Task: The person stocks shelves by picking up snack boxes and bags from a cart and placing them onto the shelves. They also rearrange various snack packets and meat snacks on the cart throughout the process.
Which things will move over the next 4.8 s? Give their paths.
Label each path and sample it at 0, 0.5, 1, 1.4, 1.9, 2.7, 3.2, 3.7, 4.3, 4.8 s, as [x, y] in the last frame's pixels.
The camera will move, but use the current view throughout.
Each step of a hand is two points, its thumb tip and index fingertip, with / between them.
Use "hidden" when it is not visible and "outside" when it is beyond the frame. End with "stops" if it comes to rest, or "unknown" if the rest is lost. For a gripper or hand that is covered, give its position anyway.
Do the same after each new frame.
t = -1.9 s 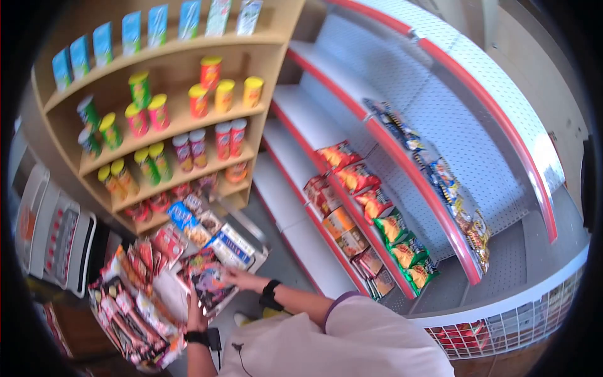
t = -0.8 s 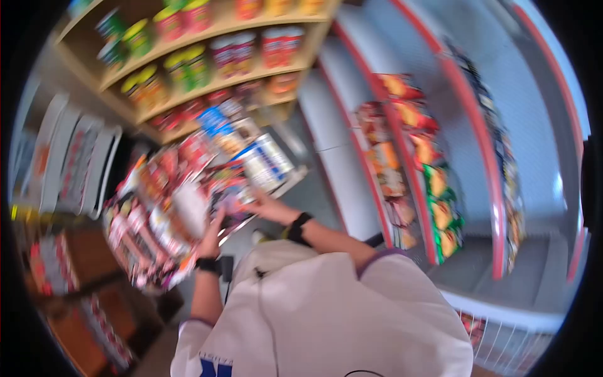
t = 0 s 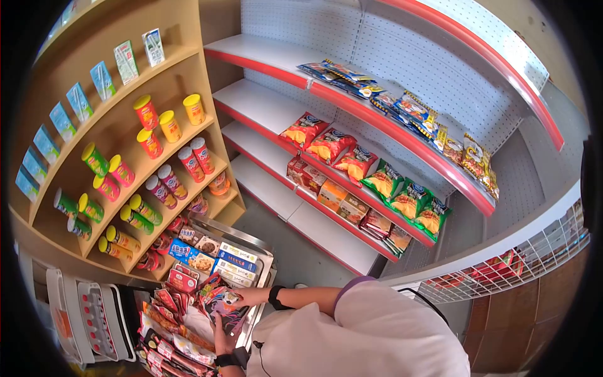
bunch of dark multicolored snack bags: [222, 301] [203, 294] [204, 290] [210, 294] [199, 298] [197, 189] [300, 44] [296, 59] [303, 53] [305, 53]
bunch of pink snack bags: hidden hidden [175, 278] [177, 285] [168, 294] [171, 270] [195, 238] [185, 251] [182, 251] [181, 256]
left hand: [215, 315]/[215, 314] [210, 317]/[190, 307] [218, 321]/[179, 304] [191, 322]/[176, 308] [185, 325]/[179, 315] [175, 295]/[168, 288] [199, 252]/[192, 248] [189, 265]/[181, 262] [189, 265]/[182, 261] [194, 267]/[184, 262]
right hand: [232, 308]/[227, 295] [220, 298]/[212, 281] [219, 291]/[208, 277] [222, 294]/[207, 278] [208, 303]/[200, 291] [214, 178]/[204, 177] [301, 34]/[299, 36] [300, 52]/[310, 50] [283, 56]/[284, 51] [284, 53]/[286, 53]

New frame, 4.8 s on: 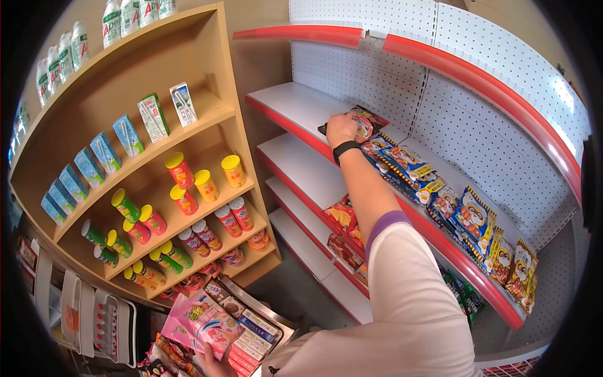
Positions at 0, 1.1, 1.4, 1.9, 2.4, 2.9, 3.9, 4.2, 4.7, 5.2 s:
bunch of dark multicolored snack bags: [358, 123] [343, 129] stops
bunch of pink snack bags: [200, 323] [229, 289] [235, 284] [233, 300] [288, 110] [315, 100] [309, 114] stops
left hand: [208, 346]/[201, 336] [219, 321]/[214, 308] [219, 315]/[209, 296] [220, 332]/[210, 306] [225, 309]/[229, 296] [232, 310]/[233, 304] [234, 308]/[231, 300] [231, 332]/[227, 323] [221, 371]/[219, 364] [229, 341]/[230, 336]
right hand: [334, 124]/[337, 122] [228, 244]/[217, 231] [238, 274]/[211, 245] [220, 281]/[218, 272] [301, 85]/[301, 81] [330, 89]/[333, 85] [320, 82]/[319, 81] [290, 92]/[290, 89] [204, 198]/[194, 191] [241, 342]/[244, 339]

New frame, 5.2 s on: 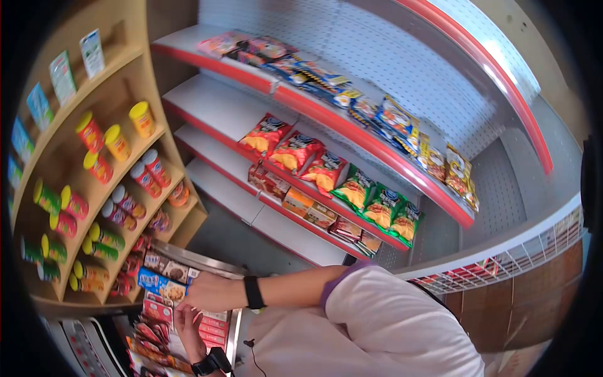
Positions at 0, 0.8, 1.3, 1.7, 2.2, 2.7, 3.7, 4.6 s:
left hand: [188, 309]/[187, 303] [260, 320]/[252, 315] [233, 352]/[224, 348] [215, 363]/[202, 360] [211, 354]/[199, 352] [203, 349]/[190, 345] [201, 337]/[188, 330] [198, 359]/[190, 352]
right hand: [200, 303]/[201, 299] [287, 295]/[278, 290] [277, 303]/[269, 297] [241, 310]/[234, 302] [245, 305]/[241, 298] [246, 307]/[244, 301] [262, 312]/[260, 306] [248, 328]/[248, 322]

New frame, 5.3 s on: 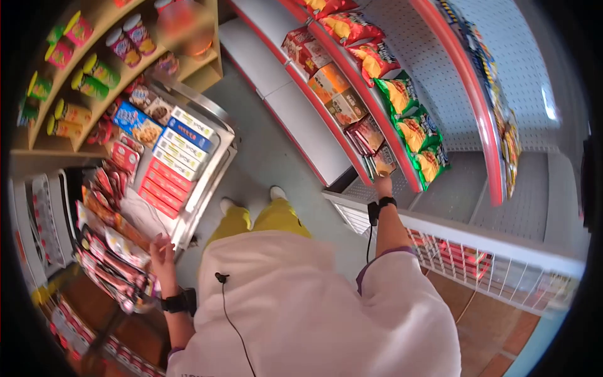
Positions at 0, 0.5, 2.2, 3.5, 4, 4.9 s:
left hand: [169, 245]/[161, 235] [258, 259]/[250, 249] [271, 252]/[266, 248] [258, 252]/[253, 248] [220, 269]/[215, 264] [160, 129]/[160, 132]
right hand: [372, 172]/[377, 171] [391, 170]/[390, 178] [371, 137]/[367, 141] [341, 148]/[339, 150] [148, 143]/[147, 128] [155, 112]/[166, 109]

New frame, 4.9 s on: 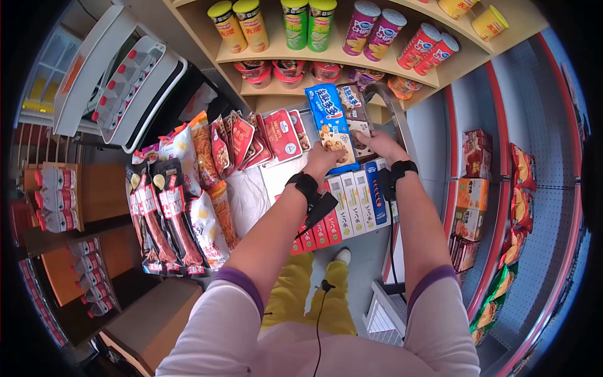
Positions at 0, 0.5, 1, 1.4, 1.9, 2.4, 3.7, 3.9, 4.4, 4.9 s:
stack of blue cookie packs: [331, 126] [328, 112] [313, 113] [342, 123] [437, 309] [449, 306] [447, 297] stops
stack of brown cookie packs: [356, 120] [351, 108] [349, 113] [418, 181] [441, 325] [439, 319] [446, 306] [443, 311] stops
left hand: [344, 151]/[334, 149] [330, 135]/[319, 128] [305, 127]/[310, 130] [322, 173]/[321, 145] [420, 317]/[423, 303] [446, 309]/[444, 299] [395, 302]/[396, 298] [366, 289]/[366, 285] [295, 288]/[293, 283] [262, 280]/[259, 275]
right hand: [356, 133]/[361, 137] [353, 128]/[355, 121] [354, 125]/[351, 121] [414, 212]/[413, 184] [423, 335]/[426, 328] [433, 324]/[432, 320] [433, 310]/[431, 310] [424, 314]/[421, 315] [393, 294]/[391, 293] [386, 265]/[385, 263]

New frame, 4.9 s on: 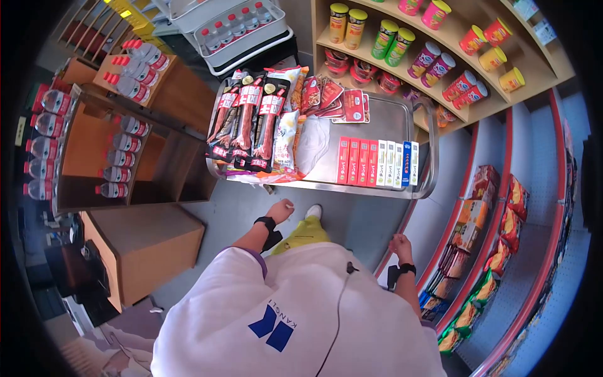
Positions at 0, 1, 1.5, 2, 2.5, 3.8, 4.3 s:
white snack box with yellow picture: [415, 164] [415, 164] [414, 163] [478, 179] hidden hidden hidden
left hand: [292, 210]/[290, 207] [278, 225]/[276, 221] [282, 219]/[280, 216] [288, 206]/[288, 205] [346, 225]/[350, 219] [480, 303]/[485, 297] [446, 257]/[448, 253]
right hand: [394, 235]/[393, 235] [410, 182]/[422, 171] [409, 179]/[415, 176] [495, 205]/[494, 196] unknown

